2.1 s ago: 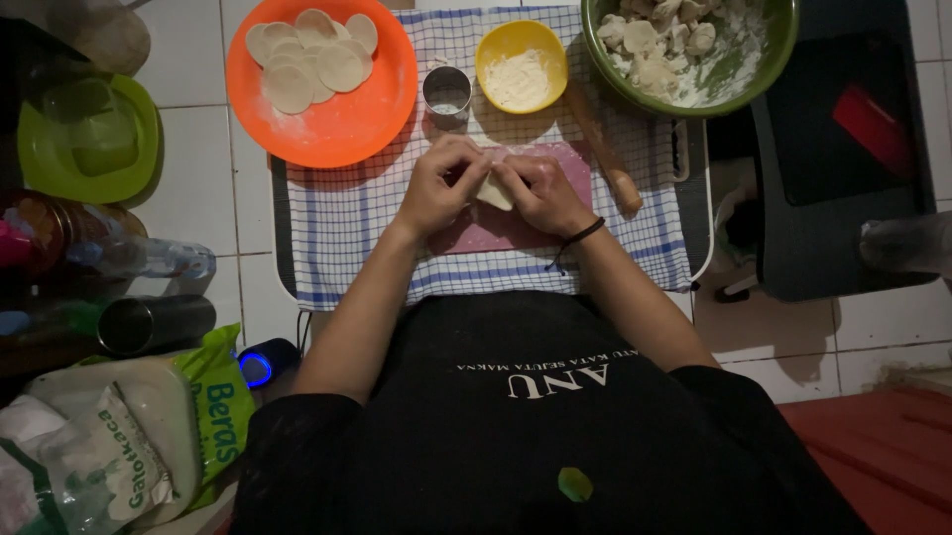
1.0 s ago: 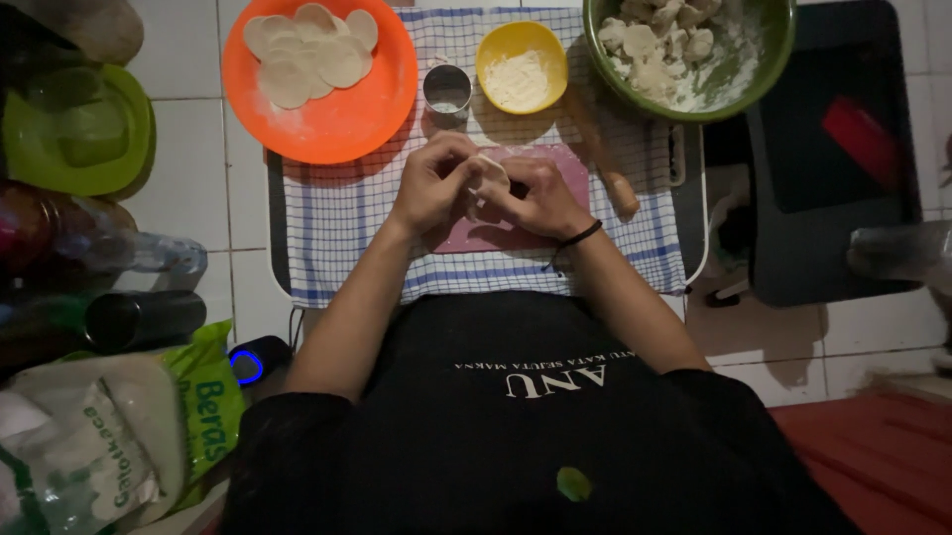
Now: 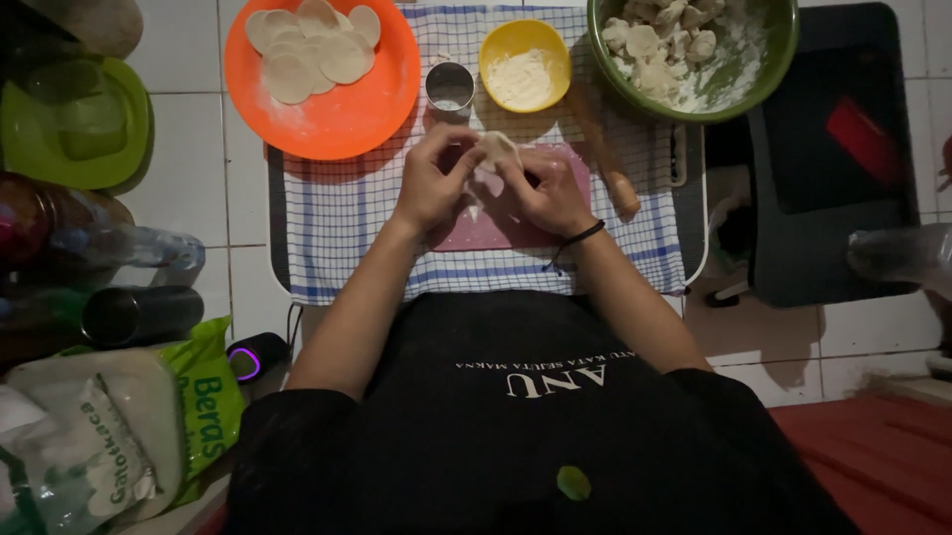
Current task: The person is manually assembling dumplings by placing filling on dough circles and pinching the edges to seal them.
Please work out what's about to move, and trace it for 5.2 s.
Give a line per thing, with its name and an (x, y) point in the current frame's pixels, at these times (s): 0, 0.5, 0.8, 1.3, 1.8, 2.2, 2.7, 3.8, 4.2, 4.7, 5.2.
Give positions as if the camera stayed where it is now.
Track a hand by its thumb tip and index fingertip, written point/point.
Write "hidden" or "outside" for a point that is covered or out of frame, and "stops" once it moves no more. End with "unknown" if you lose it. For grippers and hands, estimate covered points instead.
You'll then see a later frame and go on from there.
round dough wrapper: (497, 152) (498, 161) (489, 152) (490, 160) (495, 156) (490, 165) (487, 172) (493, 155) (491, 149) stops
right hand: (497, 160)/(523, 195) (482, 181)/(508, 188) (474, 193)/(490, 179) (492, 163)/(495, 151) (507, 153)/(507, 152) (500, 158)/(497, 156) (497, 160)/(494, 156) (496, 168)/(494, 134) (497, 172)/(496, 118) (501, 157)/(507, 133) (505, 159)/(508, 143)

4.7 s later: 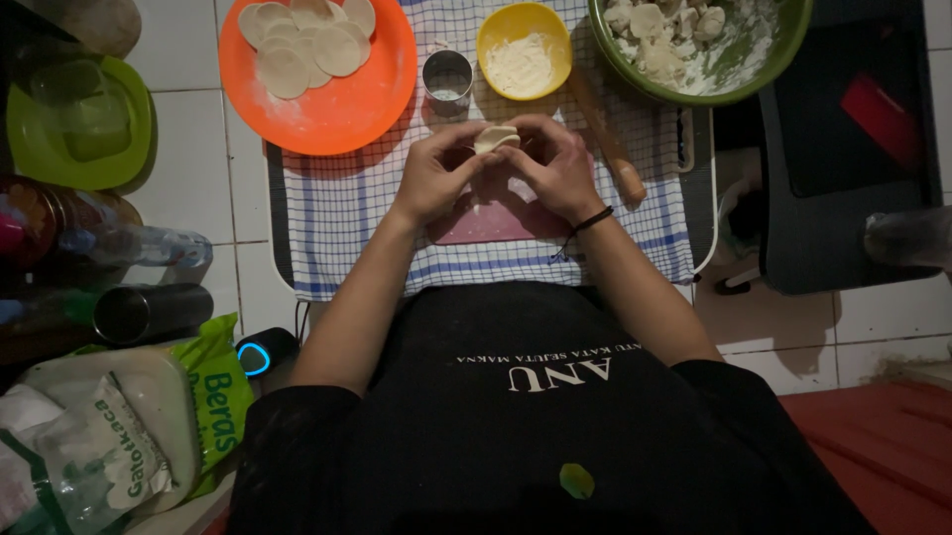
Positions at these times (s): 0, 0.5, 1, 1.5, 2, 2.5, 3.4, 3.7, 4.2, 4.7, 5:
round dough wrapper: (495, 140) (497, 142) (498, 145) (495, 142) (493, 142) (493, 146) (493, 143) (495, 154) (496, 137) (487, 149) (451, 156)
left hand: (495, 157)/(491, 123) (499, 157)/(498, 135) (495, 158)/(498, 146) (495, 152)/(498, 143) (496, 154)/(497, 140) (496, 154)/(497, 142) (492, 150)/(492, 138) (495, 158)/(494, 150) (496, 152)/(492, 134) (491, 149)/(491, 141) (465, 163)/(463, 140)
right hand: (500, 149)/(505, 125) (504, 151)/(506, 135) (505, 153)/(504, 143) (502, 144)/(501, 132) (506, 139)/(503, 134) (503, 145)/(500, 135) (494, 153)/(495, 122) (498, 154)/(501, 143) (496, 155)/(504, 145) (497, 163)/(496, 152) (466, 168)/(466, 159)

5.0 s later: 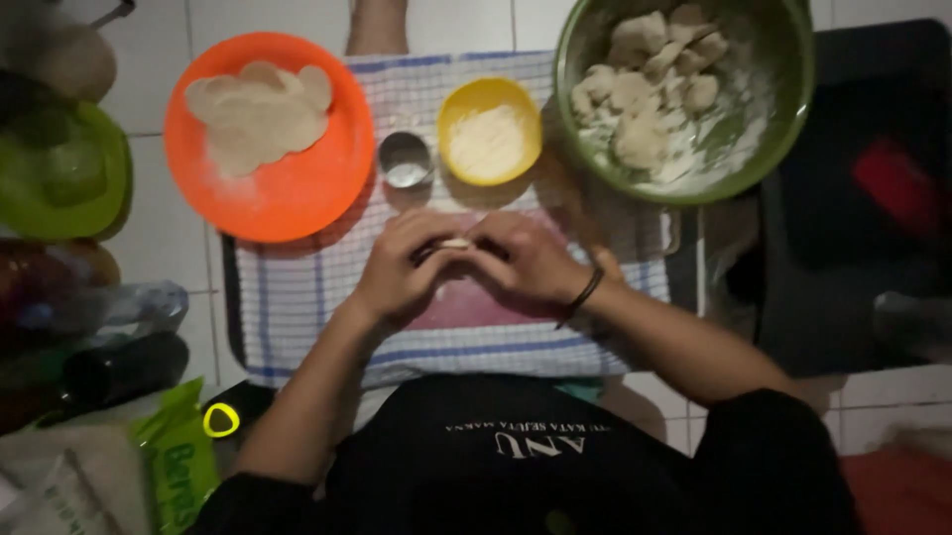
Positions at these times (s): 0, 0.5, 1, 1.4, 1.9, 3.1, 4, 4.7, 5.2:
round dough wrapper: (454, 245) (410, 249) (408, 248) (446, 248) (501, 194) (500, 202) (517, 182) (519, 204) (514, 206)
left hand: (467, 253)/(464, 232) (408, 245)/(416, 233) (412, 246)/(409, 237) (452, 241)/(453, 230) (509, 178)/(506, 165) (499, 197)/(501, 196) (505, 182)/(504, 172) (509, 210)/(503, 204) (509, 204)/(508, 203)
right hand: (468, 256)/(468, 246) (419, 255)/(415, 247) (411, 246)/(409, 237) (457, 241)/(453, 235) (514, 179)/(500, 190) (500, 212)/(518, 232) (508, 196)/(521, 215) (500, 217)/(510, 229) (501, 222)/(512, 233)

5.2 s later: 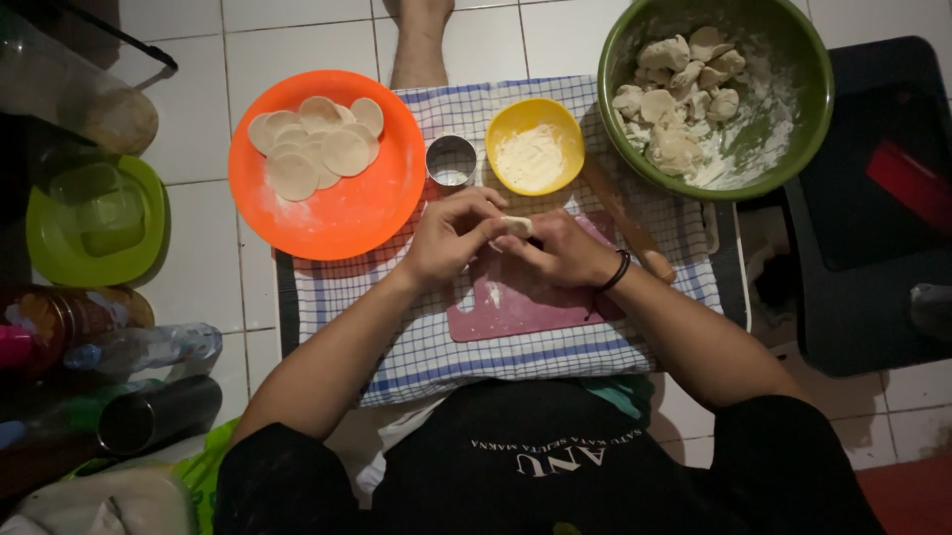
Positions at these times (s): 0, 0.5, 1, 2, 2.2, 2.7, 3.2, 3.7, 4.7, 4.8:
round dough wrapper: (515, 227) (505, 210) (505, 216) (502, 215) (499, 217) (505, 220) (512, 223) (506, 219) stops
left hand: (510, 226)/(509, 225) (500, 206)/(502, 196) (513, 218)/(508, 218) (498, 211)/(493, 210) (495, 204)/(494, 202) (506, 222)/(496, 223) (500, 209)/(499, 222) (506, 219)/(506, 217) stops
right hand: (502, 245)/(513, 255) (501, 238)/(519, 250) (502, 233)/(521, 252) (506, 226)/(516, 242) (505, 225)/(510, 234) (498, 242)/(511, 249) (504, 241)/(526, 255) (502, 239)/(526, 253) (499, 240)/(520, 253) (499, 251)/(520, 257)

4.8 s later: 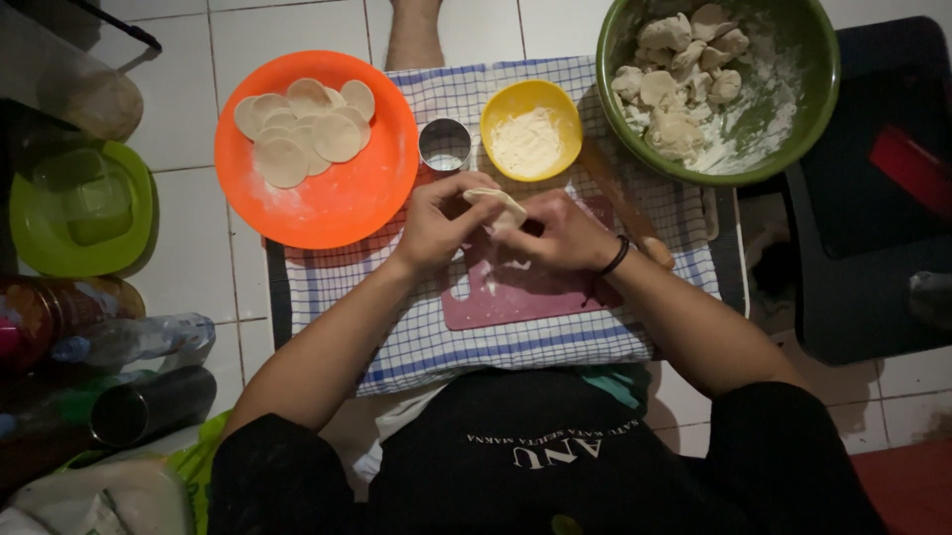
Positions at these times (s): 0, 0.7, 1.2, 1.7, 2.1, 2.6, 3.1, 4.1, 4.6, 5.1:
left hand: (503, 202)/(498, 203) (504, 214)/(492, 215) (504, 205)/(500, 213) (505, 207)/(501, 211) (504, 212)/(502, 214) (506, 217)/(503, 215) (505, 212)/(503, 212) (503, 210)/(500, 221) (500, 217)/(491, 239) (501, 217)/(497, 235)
right hand: (496, 241)/(518, 247) (490, 243)/(509, 253) (500, 230)/(521, 249) (500, 232)/(522, 246) (498, 236)/(520, 253) (495, 236)/(520, 252) (495, 235)/(523, 252) (503, 223)/(526, 248) (502, 226)/(525, 247) (504, 219)/(525, 246)

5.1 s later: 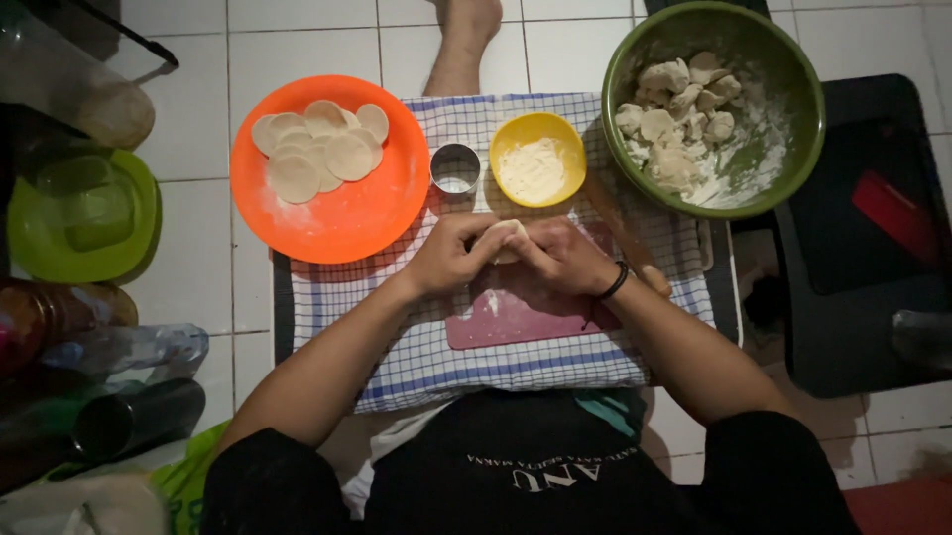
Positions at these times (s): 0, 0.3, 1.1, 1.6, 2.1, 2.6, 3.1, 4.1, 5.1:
left hand: (508, 235)/(503, 252) (511, 225)/(502, 250) (506, 233)/(498, 240) (514, 243)/(506, 240) (508, 230)/(507, 224) (502, 217)/(510, 218) (503, 222)/(503, 227) stops
right hand: (511, 236)/(530, 263) (502, 254)/(526, 265) (496, 265)/(518, 268) (496, 266)/(518, 273) (500, 253)/(521, 269) (500, 241)/(522, 264) (499, 242)/(523, 266) (504, 233)/(525, 261) (497, 252)/(517, 266)

